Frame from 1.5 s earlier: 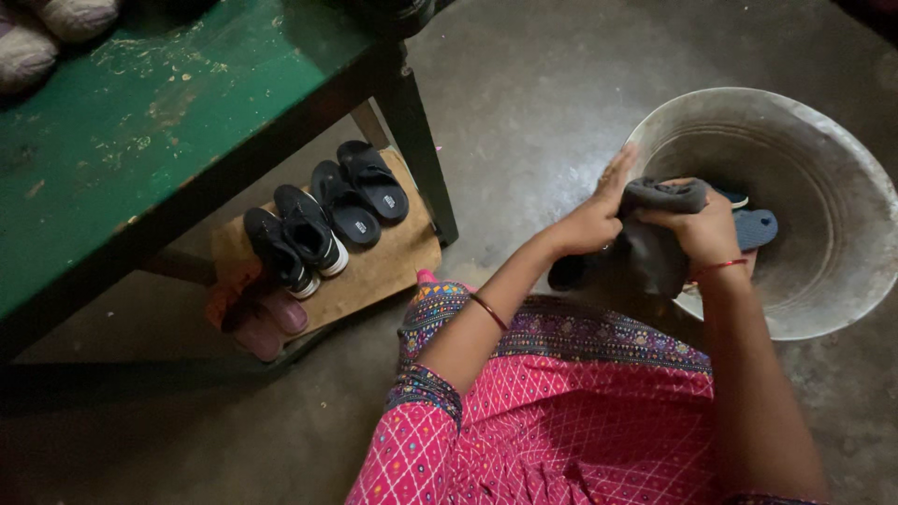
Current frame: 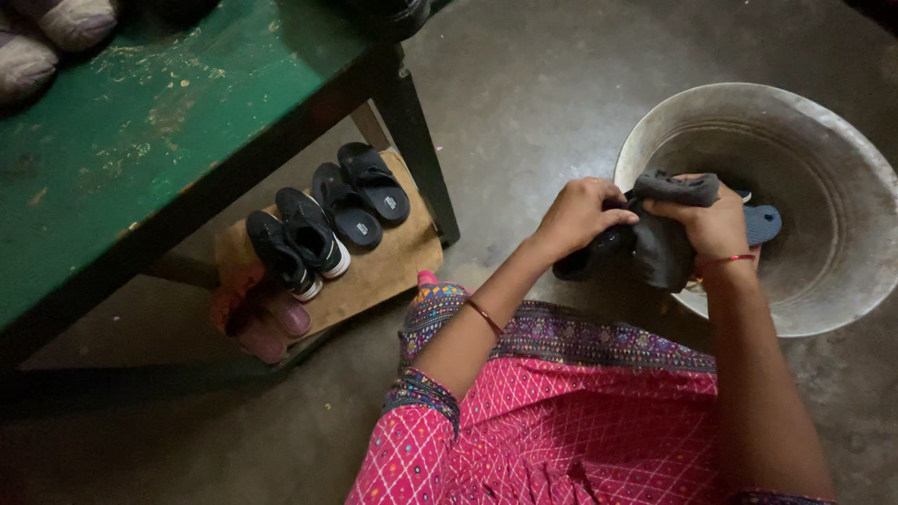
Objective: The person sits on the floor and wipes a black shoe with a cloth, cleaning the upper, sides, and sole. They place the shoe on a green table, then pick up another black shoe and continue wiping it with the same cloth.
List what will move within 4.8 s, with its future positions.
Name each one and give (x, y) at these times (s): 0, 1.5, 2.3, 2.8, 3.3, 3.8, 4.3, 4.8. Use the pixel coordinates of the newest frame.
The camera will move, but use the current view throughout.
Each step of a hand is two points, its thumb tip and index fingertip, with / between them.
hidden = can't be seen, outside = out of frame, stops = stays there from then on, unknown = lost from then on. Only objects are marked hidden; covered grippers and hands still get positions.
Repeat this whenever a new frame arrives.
black lace-up shoe: (600, 250) (594, 225) (608, 228) (575, 184) (614, 213) (555, 163) (575, 174) (570, 167)
dark gray cloth: (665, 222) (649, 201) (680, 180) (605, 233) (673, 189) (601, 256) (688, 209) (603, 236)
left hand: (636, 218)/(625, 200) (613, 165)/(616, 180) (628, 177)/(639, 183) (552, 119)/(593, 139) (620, 155)/(642, 168) (500, 107)/(541, 109) (545, 105)/(578, 127) (540, 106)/(578, 114)
right hand: (651, 206)/(666, 184) (637, 187)/(689, 161) (669, 188)/(681, 163) (608, 248)/(602, 220) (673, 188)/(679, 169) (599, 266)/(581, 247) (688, 196)/(710, 175) (599, 239)/(593, 214)

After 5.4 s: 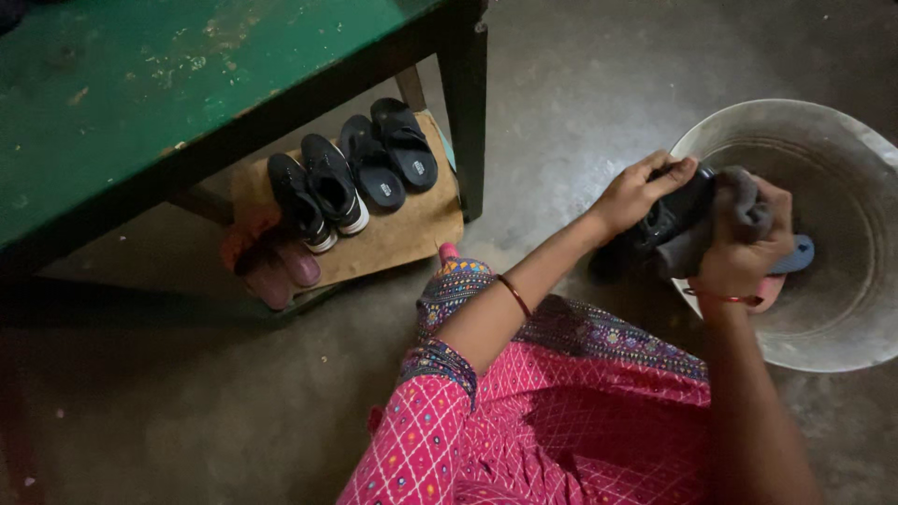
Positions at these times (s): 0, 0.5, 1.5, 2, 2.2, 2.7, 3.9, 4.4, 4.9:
black lace-up shoe: (659, 219) (607, 152) (644, 191) (647, 160) (705, 171) (687, 233) (647, 155) (715, 210) (644, 144)
dark gray cloth: (730, 213) (651, 234) (690, 216) (716, 206) (753, 227) (768, 261) (641, 222) (794, 207) (630, 234)
left hand: (689, 167)/(693, 172) (571, 84)/(605, 99) (645, 118)/(663, 141) (578, 117)/(606, 126) (624, 126)/(632, 132) (678, 198)/(666, 230) (649, 156)/(647, 162) (697, 237)/(686, 189) (623, 121)/(668, 152)
right hand: (721, 188)/(740, 183) (628, 230)/(642, 215) (659, 212)/(688, 197) (656, 218)/(724, 183) (747, 207)/(780, 172) (755, 229)/(740, 205) (653, 249)/(650, 210) (789, 187)/(811, 180) (635, 250)/(635, 223)

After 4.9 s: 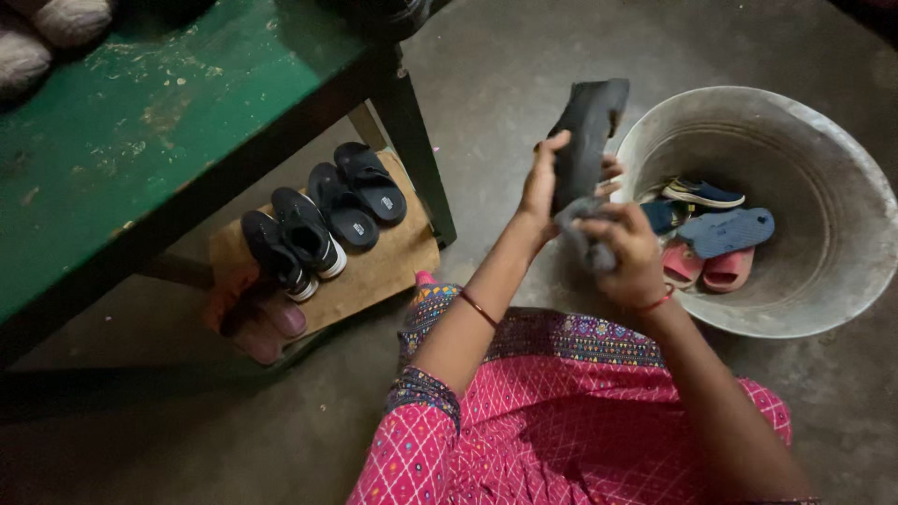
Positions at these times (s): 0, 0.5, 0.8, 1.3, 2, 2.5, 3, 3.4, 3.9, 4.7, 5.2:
black lace-up shoe: (585, 147) (627, 165) (632, 167) (617, 152) (616, 174) (622, 181) (616, 169) (630, 190) (616, 202) (602, 181) (548, 151)
dark gray cloth: (584, 234) (659, 195) (729, 184) (621, 196) (662, 198) (681, 183) (649, 206) (695, 199) (688, 183) (639, 189) (579, 231)
left hand: (561, 130)/(610, 151) (593, 155)/(639, 168) (584, 166)/(628, 174) (604, 156)/(612, 169) (591, 135)/(625, 155) (599, 147)/(634, 165) (598, 148)/(600, 171) (624, 170)/(601, 199) (604, 158)/(621, 169) (588, 141)/(603, 160) (507, 124)/(548, 129)
right hand: (593, 248)/(585, 224) (657, 197)/(673, 179) (737, 153)/(770, 146) (581, 222)/(613, 189) (625, 227)/(664, 201) (645, 206)/(668, 187) (619, 234)/(616, 242) (707, 198)/(715, 179) (665, 202)/(702, 171) (631, 223)/(643, 180) (576, 271)/(565, 247)

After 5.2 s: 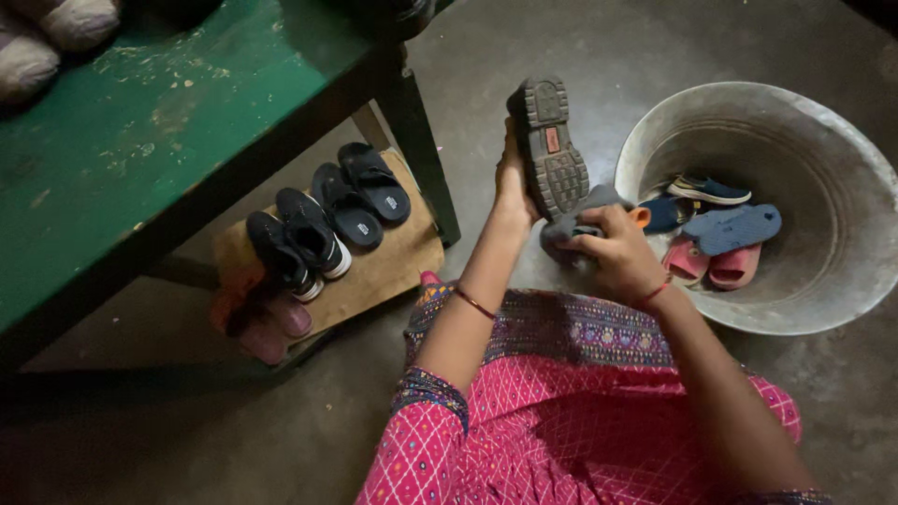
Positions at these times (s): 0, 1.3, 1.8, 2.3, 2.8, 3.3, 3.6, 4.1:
black lace-up shoe: (549, 149) (635, 219) (610, 223) (642, 159) (632, 142) (634, 153) (626, 148) (640, 160)
dark gray cloth: (579, 229) (675, 200) (669, 203) (694, 178) (666, 205) (663, 219) (647, 227) (657, 226)
left hand: (507, 123)/(548, 127) (645, 194)/(617, 192) (541, 118)/(529, 126) (599, 155)/(605, 176) (577, 138)/(625, 137) (624, 167)/(613, 141) (613, 156)/(611, 142) (608, 172)/(622, 150)
right hand: (578, 269)/(566, 245) (690, 186)/(675, 167) (651, 221)/(657, 197) (653, 192)/(695, 181) (638, 216)/(669, 200) (643, 245)/(691, 151) (626, 248)/(645, 185) (634, 243)/(661, 158)

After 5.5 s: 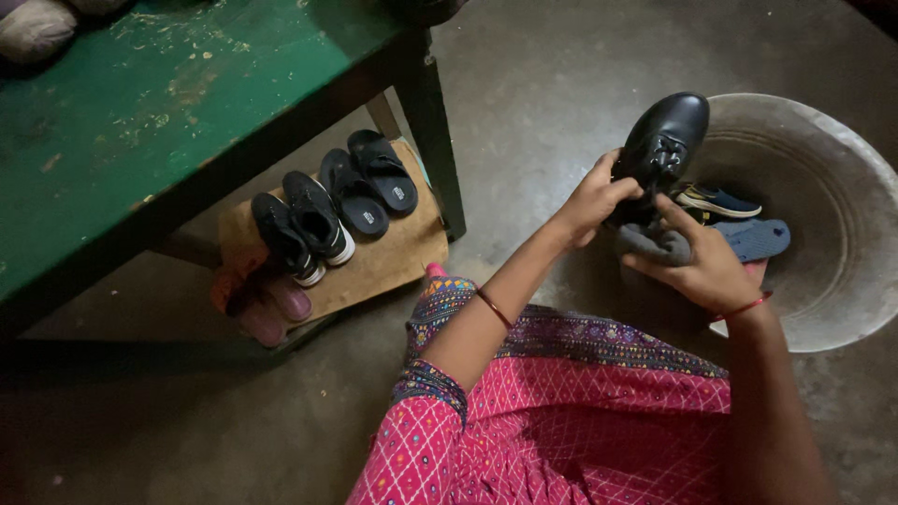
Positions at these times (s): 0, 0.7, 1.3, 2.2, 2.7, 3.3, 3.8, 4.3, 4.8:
black lace-up shoe: (657, 159) (655, 160) (660, 158) (671, 162) (670, 176) (658, 148) (671, 160) (648, 181) (661, 173)
dark gray cloth: (654, 245) (617, 252) (620, 252) (637, 247) (735, 196) (639, 213) (654, 224) (629, 232) (644, 225)
left hand: (636, 188)/(637, 154) (645, 186)/(627, 148) (653, 183)/(634, 143) (640, 196)/(643, 145) (633, 194)/(660, 170) (606, 154)/(646, 157) (593, 145)/(658, 152) (619, 152)/(652, 184) (629, 184)/(657, 176)
right hand: (628, 264)/(654, 196) (600, 254)/(655, 198) (603, 252)/(644, 201) (613, 255)/(652, 192) (732, 182)/(774, 165) (614, 238)/(629, 212) (630, 244)/(641, 225) (617, 254)/(617, 235) (634, 248)/(638, 229)

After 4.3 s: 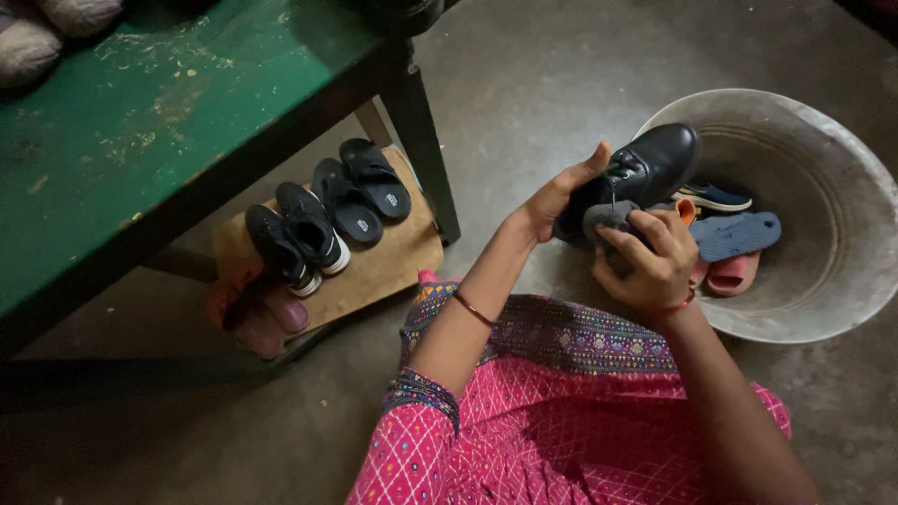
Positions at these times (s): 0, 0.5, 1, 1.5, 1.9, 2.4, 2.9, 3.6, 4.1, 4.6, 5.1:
black lace-up shoe: (631, 177) (643, 168) (657, 162) (658, 164) (658, 186) (615, 160) (631, 169) (624, 135) (471, 81) (396, 26) outside
dark gray cloth: (615, 227) (629, 220) (643, 220) (651, 212) (707, 195) (632, 202) (663, 194) (655, 205) (648, 154) (575, 130) (581, 122)
left hand: (601, 149)/(635, 179) (611, 181)/(641, 171) (619, 189)/(640, 156) (612, 183)/(638, 153) (625, 191)/(645, 168) (583, 167)/(604, 170) (602, 175)/(619, 179) (606, 177)/(608, 124) (473, 158)/(447, 93) (432, 30)/outside (438, 10)/(331, 12)
right hand: (604, 250)/(603, 231) (620, 244)/(623, 224) (629, 242)/(637, 222) (632, 227)/(646, 207) (705, 188)/(739, 164) (629, 213)/(638, 193) (659, 190)/(674, 172) (669, 168)/(678, 154) (671, 123)/(688, 97) (577, 101)/(617, 52) (600, 83)/(631, 49)

